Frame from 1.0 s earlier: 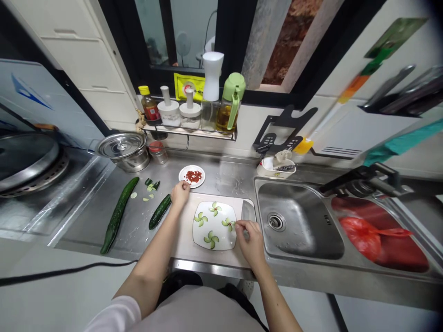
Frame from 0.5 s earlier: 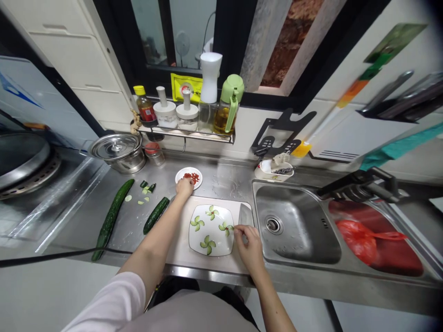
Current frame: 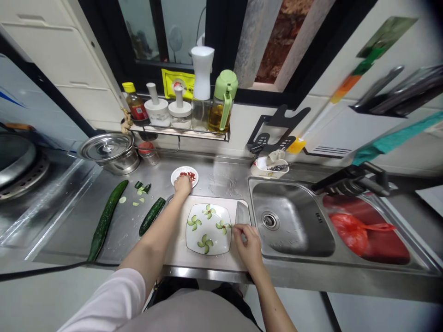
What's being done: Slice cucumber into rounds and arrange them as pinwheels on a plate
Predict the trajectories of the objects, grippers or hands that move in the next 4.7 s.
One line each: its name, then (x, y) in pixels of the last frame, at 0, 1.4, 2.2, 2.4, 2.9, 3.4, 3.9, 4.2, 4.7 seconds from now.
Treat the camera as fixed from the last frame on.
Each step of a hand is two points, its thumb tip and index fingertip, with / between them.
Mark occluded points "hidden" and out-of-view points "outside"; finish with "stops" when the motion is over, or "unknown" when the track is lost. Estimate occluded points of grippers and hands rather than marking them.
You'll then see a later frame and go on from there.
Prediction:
left hand: (189, 180)/(190, 181) (194, 202)/(191, 203) (198, 220)/(199, 216) (192, 210)/(193, 205) (180, 209)/(181, 208) (199, 237)/(198, 236) (202, 241)/(200, 240) stops
right hand: (236, 229)/(233, 231) (194, 202)/(192, 203) (210, 230)/(209, 234) (211, 233)/(211, 237) (207, 241)/(207, 246) stops

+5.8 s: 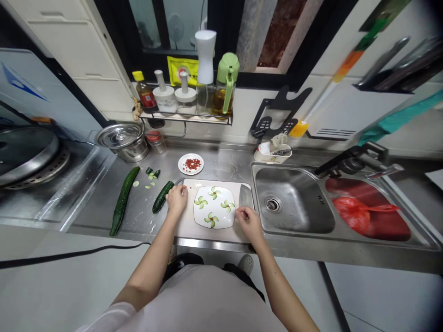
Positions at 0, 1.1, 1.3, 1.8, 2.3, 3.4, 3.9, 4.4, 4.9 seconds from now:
left hand: (185, 191)/(186, 188) (202, 193)/(201, 193) (203, 195)/(201, 194) (203, 196)/(201, 195) (194, 195)/(193, 193) (199, 201)/(197, 199) (198, 201)/(197, 199) (199, 201)/(197, 199) (191, 202)/(187, 200)
right hand: (238, 211)/(237, 214) (209, 195)/(208, 196) (206, 194)/(205, 196) (206, 195)/(204, 197) (207, 198)/(206, 201) (203, 200)/(203, 203) (203, 200)/(204, 202) (204, 200)/(204, 202) (233, 199)/(232, 202)

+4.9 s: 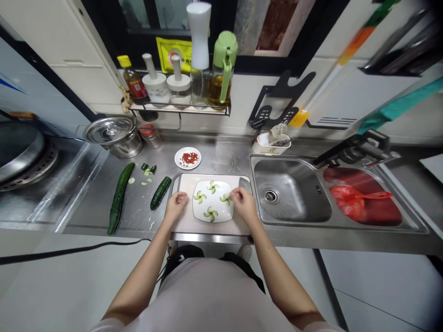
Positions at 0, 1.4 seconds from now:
white square plate with cucumber pinwheels: (213, 201) (221, 209)
left hand: (190, 197)/(186, 195) (197, 228)/(191, 214)
right hand: (233, 193)/(232, 196) (246, 227)/(248, 219)

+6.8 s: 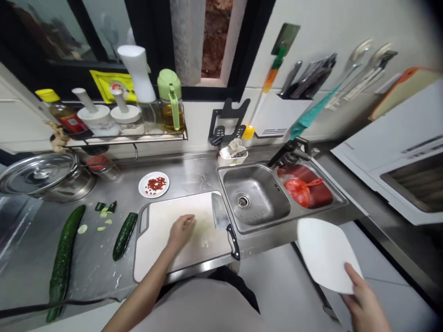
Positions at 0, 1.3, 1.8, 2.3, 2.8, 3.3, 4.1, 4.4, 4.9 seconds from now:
short cut cucumber piece: (125, 235) (125, 235) (125, 235) (125, 235) (125, 235) (125, 235) (126, 227) (129, 227) (168, 234)
left hand: (193, 220)/(195, 217) (184, 193)/(181, 191) (181, 196)/(181, 193) (178, 196)/(175, 189) (178, 195)/(175, 186) (173, 231)/(173, 225) (131, 228)/(126, 217) (134, 229)/(130, 218) (170, 239)/(171, 224)

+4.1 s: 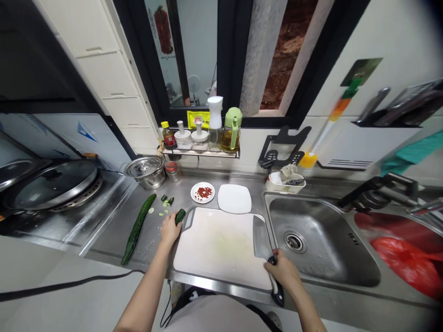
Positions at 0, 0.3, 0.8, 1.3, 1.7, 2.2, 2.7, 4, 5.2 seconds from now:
short cut cucumber piece: (176, 220) (178, 221) (205, 239) (207, 242) (207, 239) (208, 239) (208, 240) (208, 239) (207, 243)
black-handled cleaver: (265, 249) (270, 247) (268, 242) (227, 235) (221, 236) (219, 239) (218, 236) (219, 236) (231, 240)
left hand: (179, 223)/(177, 213) (181, 225)/(180, 214) (206, 246)/(210, 232) (208, 245)/(214, 232) (210, 242)/(214, 233) (211, 241)/(216, 234) (211, 242)/(216, 235) (211, 240)/(217, 233) (210, 245)/(208, 233)
right hand: (269, 263)/(272, 254) (273, 257)/(275, 254) (266, 251)/(268, 249) (236, 248)/(235, 245) (231, 251)/(229, 248) (231, 254)/(227, 252) (231, 255)/(226, 251) (229, 251)/(225, 249) (240, 255)/(239, 239)

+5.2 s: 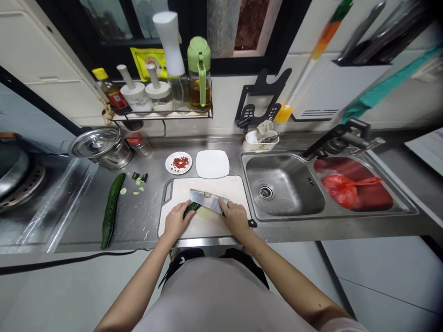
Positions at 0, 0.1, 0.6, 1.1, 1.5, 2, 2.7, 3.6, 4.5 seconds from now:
short cut cucumber piece: (191, 209) (191, 209) (193, 211) (189, 215) (186, 219) (194, 209) stops
black-handled cleaver: (213, 202) (213, 201) (216, 204) (215, 212) (215, 211) (220, 200) (207, 203) (206, 205) (206, 207)
thin cucumber end slice: (207, 195) (208, 194) (211, 195) (203, 201) (139, 185) (151, 175) stops
left hand: (193, 211)/(191, 201) (194, 212)/(191, 201) (196, 211)/(189, 200) (202, 200)/(203, 201) (156, 183)/(153, 181) (196, 207)/(196, 200) (196, 208)/(199, 202) stops
right hand: (222, 213)/(221, 200) (222, 213)/(222, 200) (225, 215)/(225, 201) (220, 222)/(218, 207) (224, 221)/(225, 208) (228, 213)/(228, 210) (216, 214)/(216, 215) (214, 218)/(213, 218) (215, 219)/(213, 218)

